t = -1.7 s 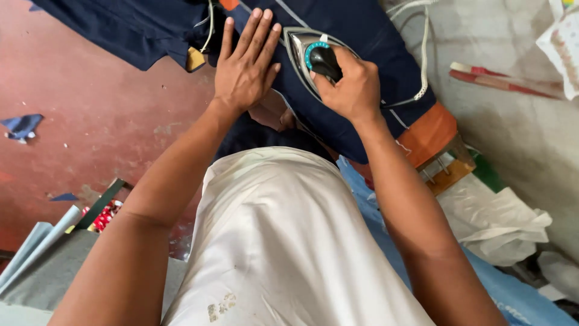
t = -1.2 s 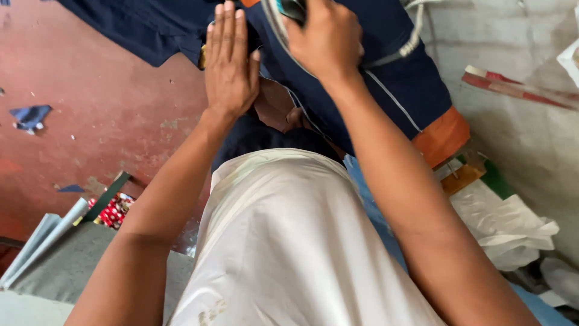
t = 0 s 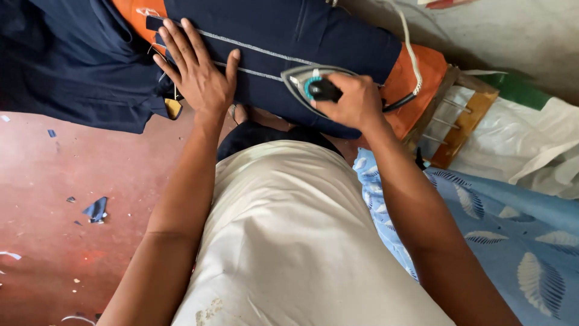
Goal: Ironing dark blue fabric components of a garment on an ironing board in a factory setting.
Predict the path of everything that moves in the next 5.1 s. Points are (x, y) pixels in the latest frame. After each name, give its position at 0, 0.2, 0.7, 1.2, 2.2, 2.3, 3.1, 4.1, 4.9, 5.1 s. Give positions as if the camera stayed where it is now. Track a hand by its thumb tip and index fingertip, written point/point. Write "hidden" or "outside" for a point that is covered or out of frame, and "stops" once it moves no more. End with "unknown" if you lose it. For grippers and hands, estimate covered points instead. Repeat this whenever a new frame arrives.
steel iron with black handle and teal dial: (327, 92) (313, 82) (248, 48) (239, 51) (358, 98) (352, 92) (354, 95) (461, 127) stops
navy garment piece with white seams: (276, 54) (276, 54) (276, 54) (276, 54) (276, 54) (276, 54) (276, 54) (276, 54) (268, 50) (257, 57)
left hand: (239, 48)/(184, 22) (224, 40)/(173, 14) (163, 25)/outside (175, 55)/(155, 22) (229, 77)/(208, 39) (215, 71)/(188, 33) (233, 68)/(206, 30) (256, 33)/outside (197, 80)/(187, 55) (186, 84)/(176, 64)
right hand: (316, 101)/(322, 82) (301, 89)/(324, 86) (217, 67)/(233, 45) (217, 54)/(211, 36) (347, 103)/(365, 96) (339, 95)/(354, 88) (337, 97)/(349, 82) (461, 109)/(468, 115) (338, 137)/(344, 135) (322, 162)/(318, 153)

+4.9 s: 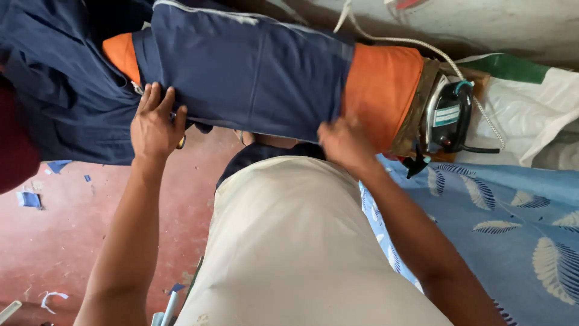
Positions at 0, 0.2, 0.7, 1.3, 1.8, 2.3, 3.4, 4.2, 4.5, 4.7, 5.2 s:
navy garment piece with white seams: (244, 72) (237, 80) (227, 77) (228, 76) (226, 74) (226, 74) (196, 73) (190, 77) (194, 70) (197, 65) (202, 63)
red spray bottle with black trigger: (407, 163) (407, 163) (407, 163) (406, 162) (415, 179) (360, 163) (285, 107) (275, 119) (338, 159) (401, 168) (406, 156)
left hand: (185, 108)/(173, 88) (176, 113)/(165, 97) (239, 105)/(232, 69) (306, 150)/(319, 124) (302, 113)/(311, 83) (286, 109)/(281, 79) (276, 131)/(264, 88) (253, 150)/(252, 130) (240, 108)/(243, 96) (269, 72)/(245, 37) (278, 127)/(258, 90)
right hand: (320, 140)/(326, 137) (305, 165)/(301, 157) (314, 132)/(326, 104) (402, 158)/(413, 157) (444, 170)/(438, 167) (342, 134)/(351, 148) (263, 75)/(278, 83) (254, 92)/(272, 96) (322, 145)/(328, 140) (412, 144)/(425, 133) (414, 158)/(419, 159)

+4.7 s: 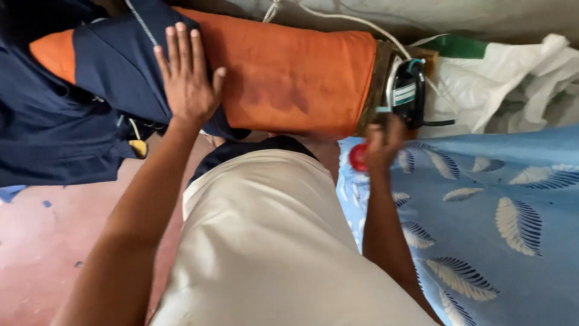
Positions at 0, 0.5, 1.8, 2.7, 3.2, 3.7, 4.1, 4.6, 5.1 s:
steel iron with black handle and teal dial: (405, 93) (405, 93) (310, 109) (215, 70) (205, 56) (213, 75) (220, 90) (209, 66) (209, 60)
navy garment piece with white seams: (145, 63) (151, 62) (138, 77) stops
red spray bottle with black trigger: (368, 149) (372, 140) hidden (358, 135) stops
left hand: (224, 66)/(194, 31) (243, 122)/(217, 87) (186, 78)/(180, 52) (161, 53)/(144, 21) (157, 52)/(143, 23) (163, 61)/(149, 30) (159, 61)/(144, 30) (150, 59)/(137, 32) (175, 85)/(159, 54)
right hand: (377, 127)/(388, 114) (382, 141)/(387, 142) (296, 104)/(306, 82) (193, 58)/(210, 38) (180, 26)/(193, 12) unknown

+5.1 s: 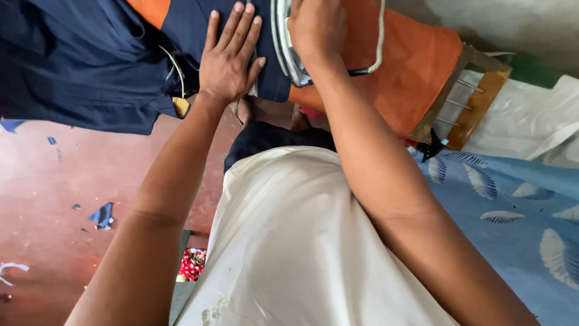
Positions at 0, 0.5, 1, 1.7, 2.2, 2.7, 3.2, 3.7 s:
steel iron with black handle and teal dial: (299, 34) (304, 63) (335, 101) (314, 75) (305, 11) (311, 23) (312, 61) (309, 17)
navy garment piece with white seams: (226, 43) (226, 43) (237, 33) stops
left hand: (267, 57)/(259, 19) (269, 67)/(263, 31) (292, 91)/(295, 54) (275, 45)/(264, 8) (275, 36)/outside (277, 38)/outside (274, 35)/outside (274, 41)/(263, 2)
right hand: outside (294, 54)/(318, 29) (329, 101)/(343, 79) (305, 69)/(325, 52) outside outside (309, 52)/(322, 39) outside

